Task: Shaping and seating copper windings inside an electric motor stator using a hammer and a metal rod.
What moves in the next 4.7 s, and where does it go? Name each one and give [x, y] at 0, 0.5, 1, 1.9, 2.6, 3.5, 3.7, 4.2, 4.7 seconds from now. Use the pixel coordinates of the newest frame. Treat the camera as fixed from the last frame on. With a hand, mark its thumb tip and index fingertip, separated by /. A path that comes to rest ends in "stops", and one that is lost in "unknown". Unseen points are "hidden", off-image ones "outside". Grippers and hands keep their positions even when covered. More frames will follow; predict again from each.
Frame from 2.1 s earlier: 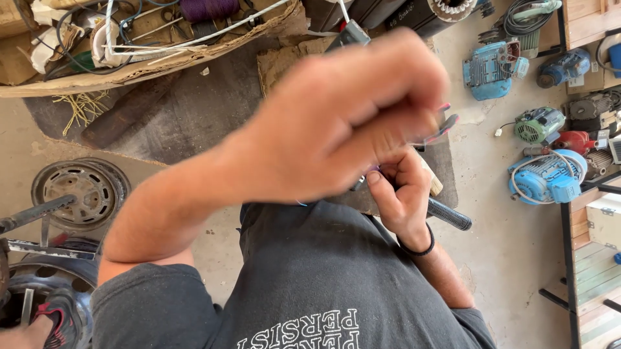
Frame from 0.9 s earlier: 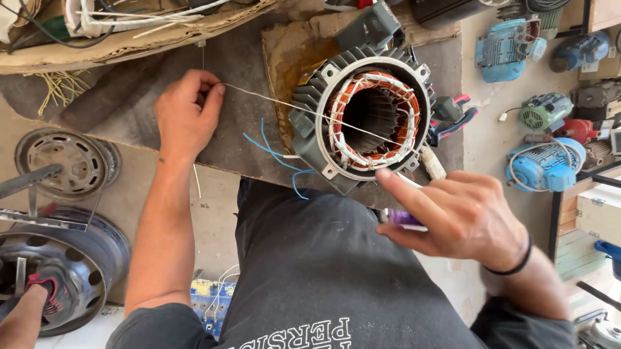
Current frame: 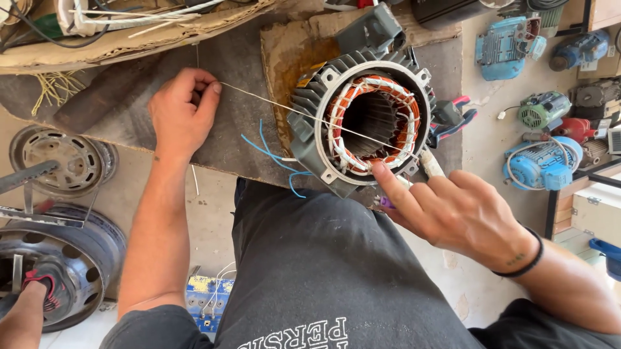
grey electric motor stator with copper windings: [369, 120] [369, 120] [369, 120] [369, 120] [369, 120] [374, 83] [377, 88] [383, 101] [371, 97]
white binding string: [303, 113] [303, 113] [309, 124] hidden outside [209, 64] stops
purple lighter: [385, 202] [381, 200] [470, 188] [415, 155] [422, 44] stops
left hand: [213, 88]/[211, 86] [213, 88]/[212, 85] [272, 106]/[275, 85] outside [208, 2]/outside [344, 116]/[352, 73] [348, 111]/[352, 77] [355, 151]/[352, 95] [382, 164]/[367, 146]
right hand: [382, 206]/[375, 165] [390, 195]/[373, 163] [447, 176]/[462, 181] [412, 159]/[410, 151] [451, 101]/[453, 88] [407, 144]/[422, 77] [409, 147]/[420, 83] [395, 178]/[398, 124] [381, 171]/[398, 141]

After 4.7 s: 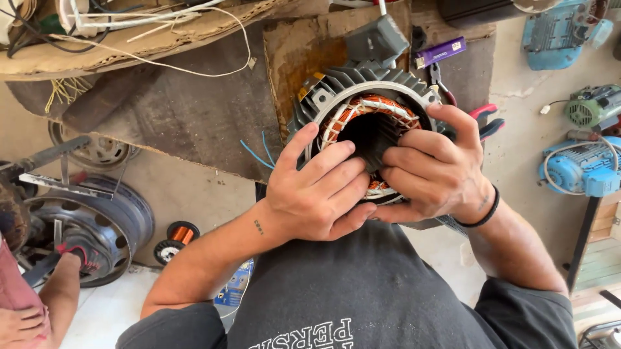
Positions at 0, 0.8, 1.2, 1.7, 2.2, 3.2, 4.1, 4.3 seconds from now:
grey electric motor stator with copper windings: [367, 131] [369, 133] [371, 150] [371, 144] [367, 153] [370, 140] [368, 99] [369, 97]
left hand: [371, 206]/[361, 178] [371, 205]/[367, 179] [351, 127]/[378, 44] [361, 114]/[388, 48] [364, 107]/[365, 49] [359, 121]/[363, 65] [326, 116]/[348, 66] [325, 115]/[348, 65]
right hand: [370, 212]/[396, 174] [381, 214]/[384, 170] [385, 120]/[379, 45] [394, 107]/[385, 71] [384, 107]/[382, 57] [383, 125]/[403, 70] [421, 119]/[431, 77] [424, 119]/[432, 77]

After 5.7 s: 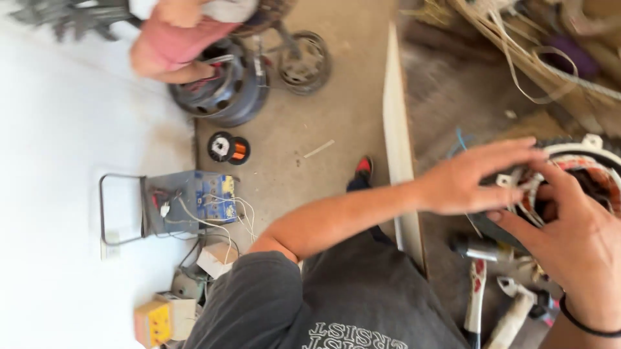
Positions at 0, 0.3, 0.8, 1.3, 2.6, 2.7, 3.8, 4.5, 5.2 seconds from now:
grey electric motor stator with copper windings: [563, 184] [548, 189] [537, 200] [544, 202] [543, 208] [543, 208] [545, 205] [590, 195] [598, 193]
left hand: [523, 193]/[546, 153] [498, 196]/[520, 158] [486, 196]/[509, 166] [493, 202]/[513, 168] [494, 203]/[514, 170] [494, 203]/[514, 170] [495, 206]/[515, 173] [535, 195]/[553, 185] [573, 178]/[560, 200]
right hand: [498, 215]/[538, 160] [489, 212]/[522, 164] [486, 213]/[566, 151] [517, 220]/[549, 138] [547, 213]/[554, 143] [546, 213]/[550, 146] [554, 244]/[523, 195] [537, 261]/[594, 243] [523, 254]/[559, 245]

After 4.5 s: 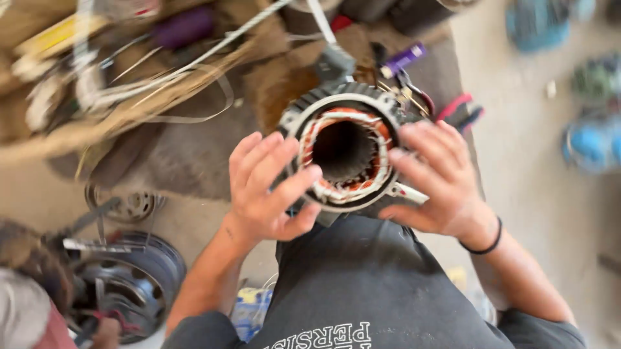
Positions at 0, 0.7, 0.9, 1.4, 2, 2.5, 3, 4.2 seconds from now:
grey electric motor stator with copper windings: [342, 145] [350, 102] [350, 105] [344, 106] [348, 114] [341, 126] [339, 128] [343, 133]
left hand: [315, 208]/[316, 171] [316, 156]/[335, 163] [317, 160]/[334, 164] [312, 150]/[331, 162] [329, 191]/[348, 161] [330, 202]/[332, 166] [317, 135]/[327, 55] [335, 96]/[340, 49]
right hand: [383, 217]/[392, 155] [373, 208]/[382, 168] [376, 209]/[384, 170] [380, 212]/[381, 171] [355, 229]/[362, 166] [351, 211]/[359, 170] [363, 122]/[384, 57] [344, 97]/[363, 69]

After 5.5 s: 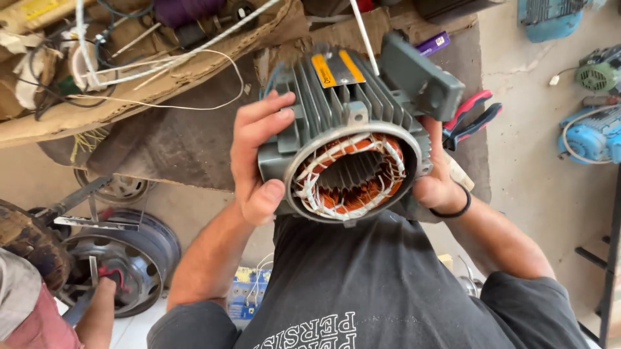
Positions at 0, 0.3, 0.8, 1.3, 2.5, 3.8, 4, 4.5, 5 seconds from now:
grey electric motor stator with copper windings: [349, 141] [334, 103] [329, 143] [336, 144] [323, 203] stops
soft-faced hammer with white and black handle: [417, 198] [417, 198] [417, 198] [417, 198] [414, 269] [315, 302] outside [334, 324] [337, 313]
dark brown metal rod: [121, 143] [121, 143] [121, 143] [121, 143] [213, 254] [300, 220] [301, 224] [305, 222] [300, 231]
left hand: [276, 191]/[289, 110] [257, 188]/[273, 111] [269, 222]/[245, 141] [272, 223]/[252, 139] [232, 278]/[222, 260] [305, 252]/[301, 233] [304, 252]/[303, 234] [314, 258]/[310, 234] [305, 254]/[303, 252]
right hand: [415, 199]/[425, 100] [389, 176]/[411, 85] [360, 218]/[409, 170] [365, 215]/[412, 152] [420, 214]/[428, 201] [372, 257]/[373, 254] [423, 316]/[414, 307] [393, 277]/[378, 266] [382, 266]/[380, 254]

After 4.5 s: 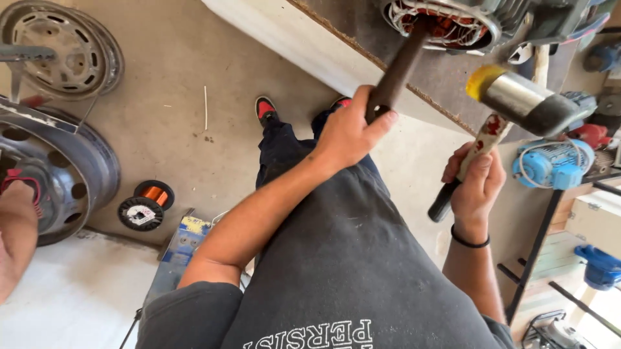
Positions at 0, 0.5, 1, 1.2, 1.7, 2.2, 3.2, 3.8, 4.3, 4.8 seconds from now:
soft-faced hammer with white and black handle: [490, 136] [456, 139] [579, 193] [465, 94] [472, 103] [426, 138] [447, 118] [459, 129] [452, 125] [417, 102]
dark brown metal rod: [400, 68] [410, 63] [405, 64] [391, 63] [396, 76] [398, 66] [410, 57] [400, 59] [405, 59] [396, 54]
left hand: [397, 117]/[382, 102] [397, 101]/[382, 110] [396, 106]/[383, 104] [392, 103]/[380, 107] [394, 107]/[378, 109] [377, 111]/[361, 86] [396, 94]/[365, 74] [384, 92]/[358, 79] [386, 91]/[359, 78] [375, 92]/[350, 76]
right hand: [488, 155]/[454, 155] [452, 160]/[448, 150] [565, 186]/[549, 165] [467, 128]/[477, 135] [475, 127]/[467, 131] [420, 160]/[411, 156] [432, 136]/[423, 136] [447, 146]/[432, 144] [441, 143]/[426, 140] [408, 124]/[405, 128]

